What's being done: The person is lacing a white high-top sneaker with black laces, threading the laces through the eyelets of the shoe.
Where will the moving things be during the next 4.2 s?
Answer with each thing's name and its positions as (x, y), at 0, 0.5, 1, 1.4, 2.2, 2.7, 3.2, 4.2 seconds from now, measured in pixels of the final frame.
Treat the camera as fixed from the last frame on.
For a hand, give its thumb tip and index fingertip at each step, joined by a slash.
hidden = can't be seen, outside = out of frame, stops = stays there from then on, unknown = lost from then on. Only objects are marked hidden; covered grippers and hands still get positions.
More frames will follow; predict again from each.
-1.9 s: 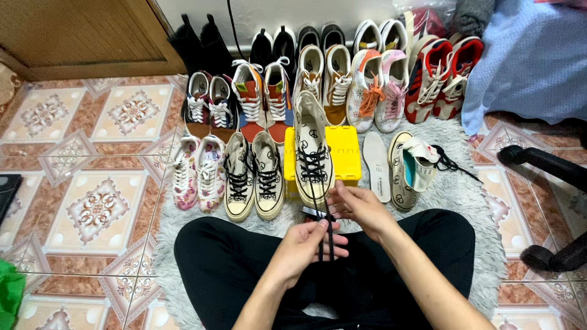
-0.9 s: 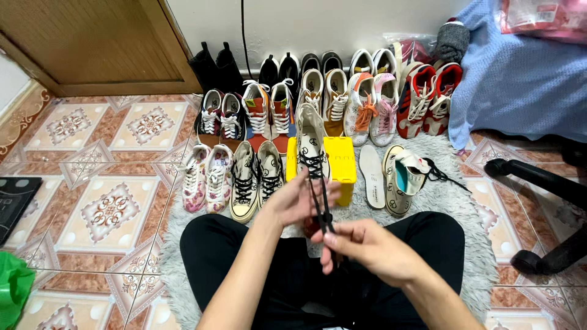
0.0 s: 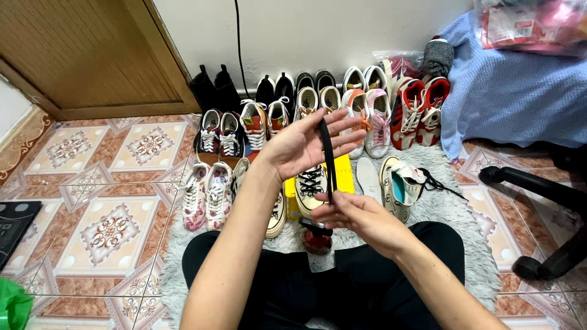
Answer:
black shoelace: (327, 151) (330, 148) (316, 209) (312, 183) (303, 178) (305, 176) (302, 173) (297, 179)
left hand: (323, 108)/(348, 112) (329, 97)/(358, 107) (351, 293)/(366, 302) (241, 307)/(253, 314) (271, 223)/(287, 212) (211, 209)/(215, 202) (214, 186)/(224, 188) (283, 163)/(289, 172)
right hand: (335, 195)/(315, 199) (353, 182)/(321, 193) (339, 222)/(327, 211) (332, 233)/(318, 222) (288, 218)/(286, 201) (296, 205)/(301, 205) (310, 192)/(306, 189) (304, 169)/(299, 163)

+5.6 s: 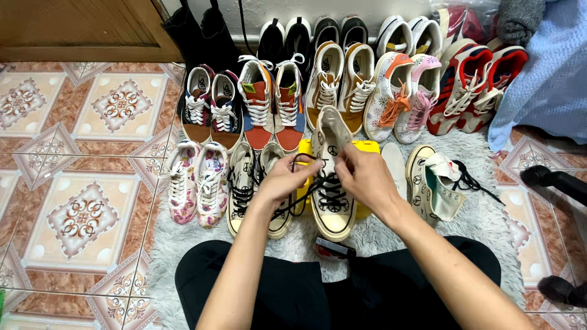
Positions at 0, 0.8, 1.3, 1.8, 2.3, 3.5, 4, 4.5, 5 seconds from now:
black shoelace: (323, 183) (326, 186) (336, 176) (334, 169) (337, 173) (318, 179) (339, 182) (346, 175) (356, 178)
left hand: (323, 162)/(310, 164) (326, 173)/(312, 158) (321, 172)/(303, 156) (326, 168)/(308, 157) (325, 165)/(315, 156) (171, 256)/(171, 247) (299, 246)/(296, 229) (333, 181)/(337, 167) (347, 163)/(342, 152)
right hand: (338, 161)/(338, 163) (328, 162)/(323, 165) (429, 160)/(424, 154) (488, 164)/(484, 167) (528, 164)/(521, 166) (305, 219)/(287, 214) (280, 196)/(258, 181) (450, 160)/(440, 163) (378, 164)/(371, 157)

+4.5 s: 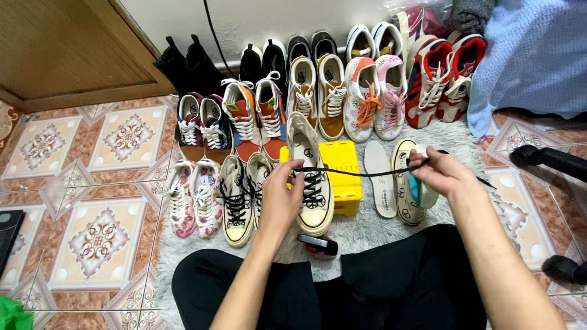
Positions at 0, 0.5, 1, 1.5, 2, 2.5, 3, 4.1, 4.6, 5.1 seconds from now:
black shoelace: (323, 171) (325, 172) (323, 172) (318, 174) (318, 172) (311, 178) (309, 185) (308, 180) (308, 177) (295, 182)
left hand: (303, 175)/(306, 163) (316, 158)/(313, 149) (300, 165)/(313, 147) (313, 160)/(318, 154) (294, 155)/(301, 148) (293, 166)/(306, 159) (301, 176)/(314, 167) (279, 132)/(288, 129) unknown
right hand: (425, 147)/(417, 151) (346, 156)/(340, 151) (352, 155)/(344, 148) (337, 158)/(329, 152) (346, 157)/(345, 153) (323, 168)/(322, 162) (318, 173)/(316, 169) (341, 174)/(338, 167) (323, 174)/(321, 166) (319, 174)/(316, 163)

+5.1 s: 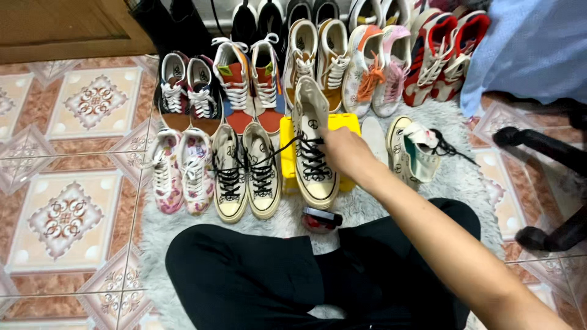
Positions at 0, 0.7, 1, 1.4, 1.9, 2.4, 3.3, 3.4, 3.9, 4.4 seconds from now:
black shoelace: (309, 154) (320, 171) (315, 175) (312, 170) (339, 135) (349, 156) (331, 148) (328, 152) (321, 159) (322, 159)
white high-top sneaker with peace signs: (314, 145) (316, 145) (319, 148) (317, 147) (340, 150) (340, 150) (318, 150) stops
left hand: (189, 283)/(245, 268) (317, 148)/(316, 147) (323, 132)/(314, 141) (317, 131)/(324, 146) outside (410, 63)/(417, 63) (311, 142)/(305, 146) (314, 141)/(310, 141) (319, 133)/(322, 133) (318, 138)/(326, 138)
right hand: (325, 148)/(321, 137) (325, 148)/(326, 140) (323, 153)/(328, 149) (322, 150)/(327, 150) (337, 146)/(347, 116) (365, 125)/(388, 56) (427, 94)/(424, 91) (386, 119)/(384, 117) (334, 135)/(332, 133) (329, 126)/(333, 119)

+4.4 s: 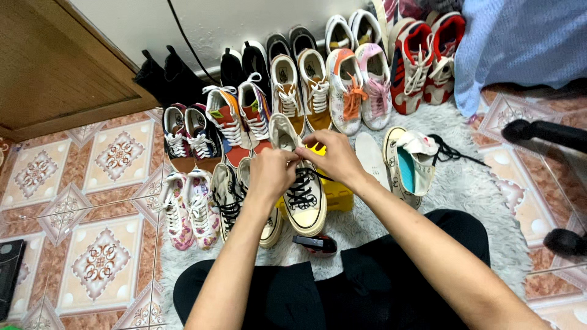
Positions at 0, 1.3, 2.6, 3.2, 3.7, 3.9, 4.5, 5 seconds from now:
black shoelace: (301, 183) (281, 188) (292, 192) (290, 221) (294, 225) (294, 226) (287, 209) (282, 201)
left hand: (295, 163)/(302, 163) (185, 317)/(185, 315) (288, 226)/(292, 219) (314, 298)/(316, 283) outside/(328, 327) outside (308, 329)/outside (306, 326)/outside
right hand: (298, 153)/(302, 145) (302, 170)/(302, 170) (305, 192)/(307, 193) (320, 281)/(317, 274) (340, 323)/(334, 307) (340, 329)/(335, 308) outside outside

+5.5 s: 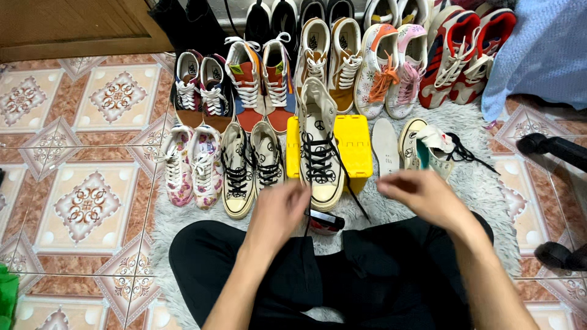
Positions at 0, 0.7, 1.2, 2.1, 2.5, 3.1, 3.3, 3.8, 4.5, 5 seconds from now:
black shoelace: (320, 160) (331, 158) (329, 157) (323, 160) (326, 175) (325, 180) (322, 173) (323, 153) stops
left hand: (313, 192)/(306, 205) (324, 147)/(324, 145) (326, 155)/(327, 152) (317, 176)/(318, 181) (341, 244)/(342, 241) (341, 306)/(336, 290) (309, 295)/(295, 277) (333, 164)/(322, 143) (323, 168)/(315, 150) (322, 168)/(305, 141)
right hand: (379, 191)/(376, 185) (339, 155)/(340, 146) (337, 156)/(336, 151) (335, 196)/(331, 195) (342, 244)/(337, 234) (349, 289)/(344, 279) (358, 292)/(359, 282) (335, 163)/(328, 133) (337, 176)/(341, 155) (335, 170)/(340, 156)

